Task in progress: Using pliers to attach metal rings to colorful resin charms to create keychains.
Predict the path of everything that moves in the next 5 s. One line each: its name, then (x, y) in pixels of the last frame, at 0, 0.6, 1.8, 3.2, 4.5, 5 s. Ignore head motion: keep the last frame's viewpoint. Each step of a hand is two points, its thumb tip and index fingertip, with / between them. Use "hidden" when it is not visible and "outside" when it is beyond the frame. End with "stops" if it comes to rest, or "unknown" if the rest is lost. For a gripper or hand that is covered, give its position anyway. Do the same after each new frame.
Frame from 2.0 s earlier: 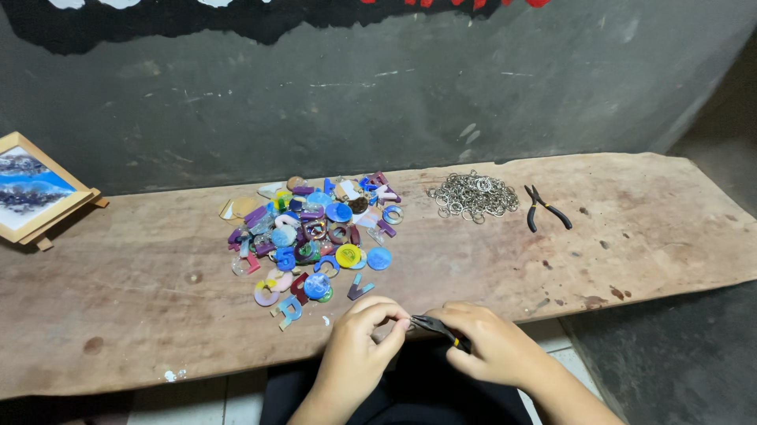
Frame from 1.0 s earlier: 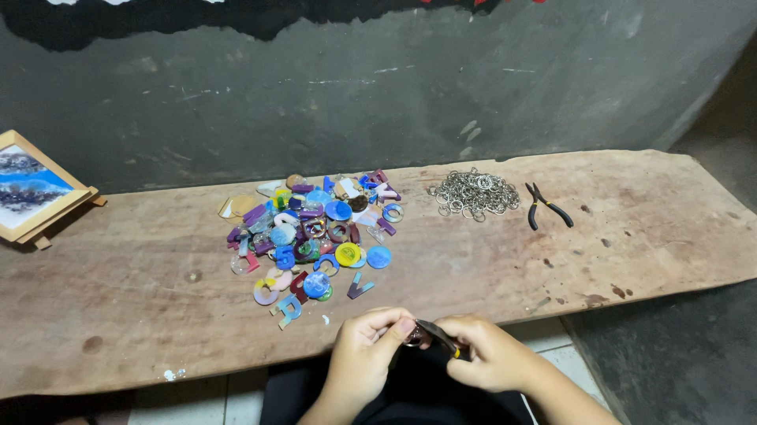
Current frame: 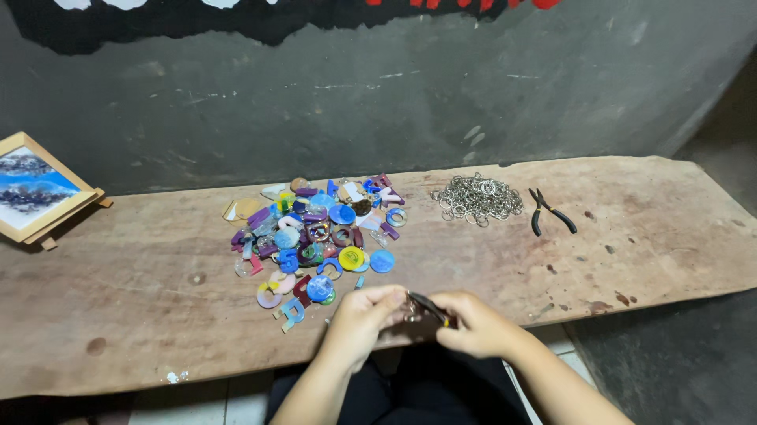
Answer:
black needle-nose pliers with yellow trim: (433, 308) (415, 270) (419, 280) (419, 279) (417, 285) (419, 287)
purple and blue V-shaped resin charm: (360, 283) (367, 289) (388, 263) (392, 271) (405, 289) (404, 294)
metal key ring with chain: (412, 311) (399, 265) (396, 274) (399, 268) (397, 279) (398, 284)
left hand: (404, 294)/(415, 299) (376, 296)/(369, 280) (385, 272)/(386, 260) (387, 282)/(388, 271) (390, 268)/(394, 270) (391, 270)/(396, 275)
right hand: (442, 332)/(420, 324) (420, 289)/(415, 283) (432, 308)/(408, 299) (432, 308)/(410, 298) (423, 306)/(416, 294) (423, 309)/(420, 293)

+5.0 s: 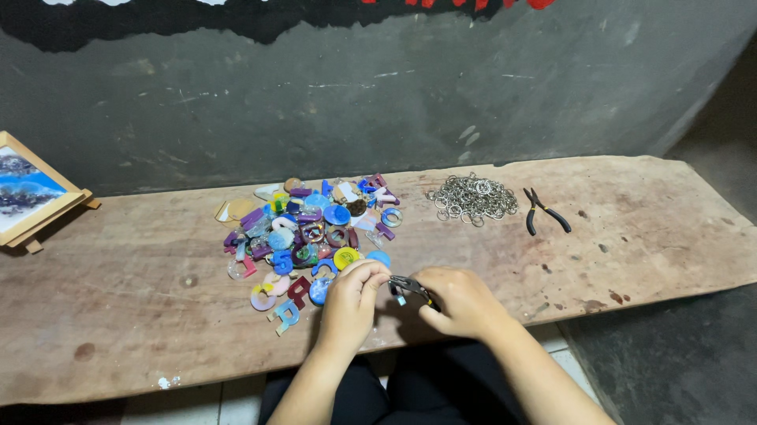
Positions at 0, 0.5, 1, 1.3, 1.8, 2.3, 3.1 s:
black needle-nose pliers with yellow trim: (414, 288) (412, 287) (411, 287) (412, 286) (412, 287) (418, 288) (501, 254)
purple and blue V-shaped resin charm: (399, 296) (399, 298) (401, 298) (401, 290) (403, 292) (407, 292) (484, 246)
metal key ring with chain: (393, 286) (392, 288) (392, 287) (390, 280) (392, 284) (398, 285) (481, 241)
left hand: (386, 271)/(390, 276) (387, 272)/(390, 277) (384, 272)/(388, 276) (381, 271)/(384, 274) (384, 274)/(387, 275) (391, 271)/(395, 271) (373, 286)/(378, 278)
right hand: (418, 310)/(415, 294) (419, 309)/(412, 291) (417, 308)/(413, 295) (420, 308)/(415, 297) (422, 312)/(417, 299) (433, 313)/(424, 302) (507, 276)/(499, 266)

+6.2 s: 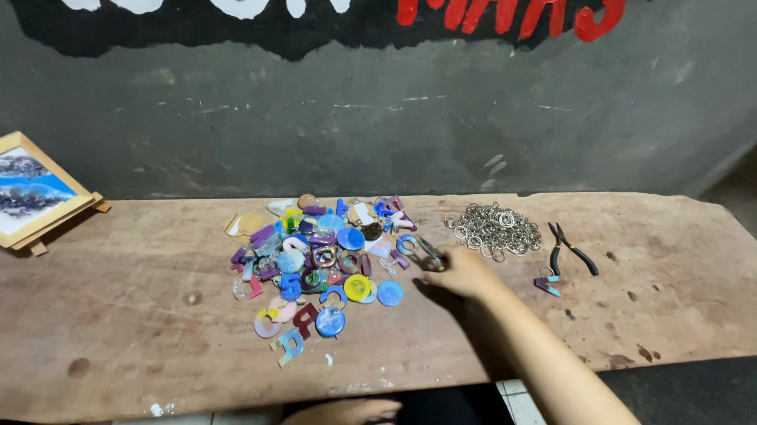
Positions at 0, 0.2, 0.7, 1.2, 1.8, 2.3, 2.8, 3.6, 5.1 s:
black needle-nose pliers with yellow trim: (432, 253) (409, 254) (416, 265) (464, 241) (463, 251) (461, 270) (456, 297) stops
purple and clear resin letter charm: (397, 261) (394, 259) (391, 275) (393, 289) (392, 280) (390, 275) (392, 280) (392, 280) (404, 288)
metal key ring with chain: hidden hidden hidden hidden (438, 254) (434, 279) (429, 285) (428, 291) (431, 295)
left hand: outside/(401, 411) (393, 333)/(391, 323) (387, 270)/(380, 271) (408, 300)/(403, 279) (392, 263)/(403, 271) (421, 283)/(406, 273) (426, 288)/(410, 274) (423, 285)/(410, 266) (427, 294)/(422, 286)
right hand: (425, 278)/(434, 268) (393, 274)/(407, 258) (390, 281)/(394, 271) (462, 257)/(468, 250) (450, 254)/(449, 260) (443, 273)/(442, 275) (453, 324)/(452, 306) (471, 315)/(462, 294) (477, 320)/(466, 301)

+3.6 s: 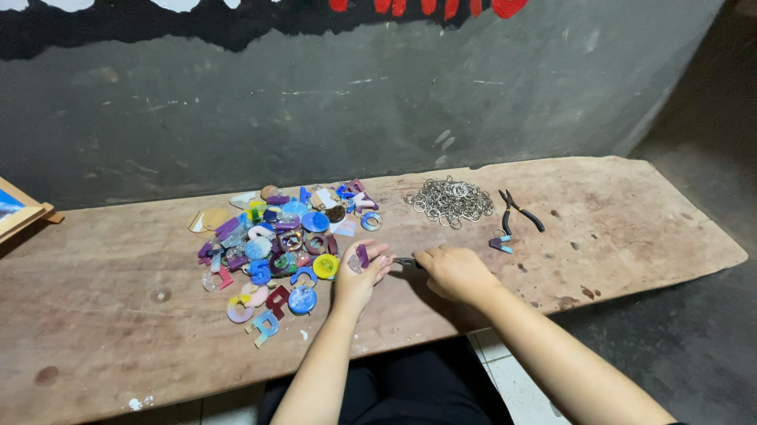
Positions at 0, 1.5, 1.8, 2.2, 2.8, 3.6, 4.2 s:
left hand: (386, 257)/(373, 242) (391, 264)/(386, 258) (388, 262)/(381, 258) (389, 262)/(380, 260) (388, 261)/(380, 262) (385, 260)/(374, 259) (382, 257)/(371, 258)
right hand: (433, 279)/(423, 261) (438, 282)/(427, 267) (430, 287)/(424, 276) (426, 294)/(425, 285) (421, 294)/(413, 279) (421, 290)/(408, 272) (418, 296)/(406, 280)

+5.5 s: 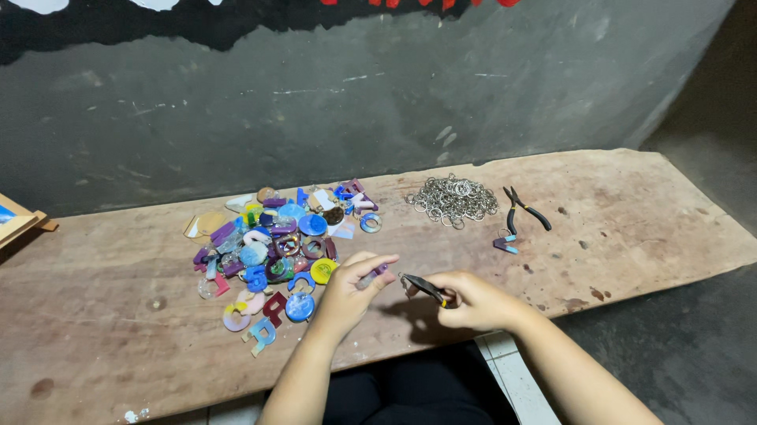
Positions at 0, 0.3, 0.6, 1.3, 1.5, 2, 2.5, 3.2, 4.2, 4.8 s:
black needle-nose pliers with yellow trim: (428, 289) (422, 291) (423, 291) (420, 286) (419, 284) (412, 288) (406, 285) (407, 287) (411, 299) (410, 303)
purple and clear resin letter charm: (373, 275) (377, 273) (377, 274) (379, 274) (378, 274) (376, 279) (383, 283) (387, 285) (396, 305) (395, 312)
metal key ring with chain: (405, 284) (399, 294) (399, 295) (398, 291) (397, 288) (393, 288) (388, 282) (387, 278) (391, 296) (390, 301)
left hand: (395, 275)/(398, 260) (397, 275)/(400, 257) (396, 275)/(400, 257) (393, 273)/(401, 256) (391, 273)/(401, 255) (383, 296)/(382, 259) (380, 275)/(381, 266) (380, 273)/(382, 269) (385, 282)/(386, 288) (383, 285)/(385, 296)
right hand: (438, 316)/(419, 302) (431, 322)/(412, 309) (429, 323)/(417, 314) (425, 316)/(417, 308) (427, 316)/(409, 303) (420, 321)/(400, 304) (412, 315)/(398, 301) (414, 315)/(407, 301) (417, 320)/(399, 290) (417, 322)/(398, 298)

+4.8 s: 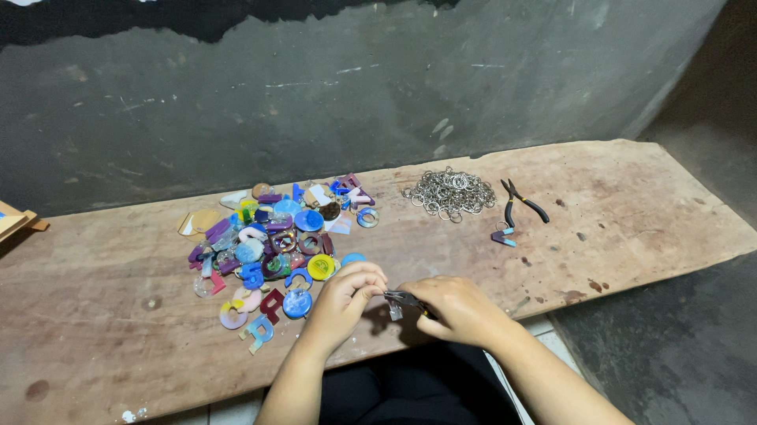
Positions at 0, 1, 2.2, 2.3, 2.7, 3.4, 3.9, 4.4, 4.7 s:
black needle-nose pliers with yellow trim: (409, 300) (405, 299) (509, 232) (510, 230) (516, 232) (460, 217) (460, 210) (443, 246) (427, 267)
purple and clear resin letter charm: (394, 309) (387, 300) (493, 223) (495, 222) stops
metal key ring with chain: (389, 297) (382, 290) (497, 227) (498, 227) (503, 226) hidden hidden hidden hidden
metal key ring with chain: hidden hidden hidden hidden hidden hidden (447, 217) (417, 263) (411, 283)
left hand: (382, 282)/(384, 293) (373, 283)/(380, 281) (357, 312)/(364, 308) (357, 312)/(364, 308) (356, 310)/(364, 309) (358, 312)/(364, 311) (358, 312)/(364, 310) (398, 282)/(418, 283) (401, 281)/(411, 279)
right hand: (417, 319)/(397, 294) (418, 324)/(393, 304) (503, 248)/(491, 236) (503, 247)/(493, 237) (504, 244)/(507, 254) (456, 230)/(461, 229) (447, 223)/(457, 229) (429, 254)/(428, 256) (420, 282)/(418, 285)

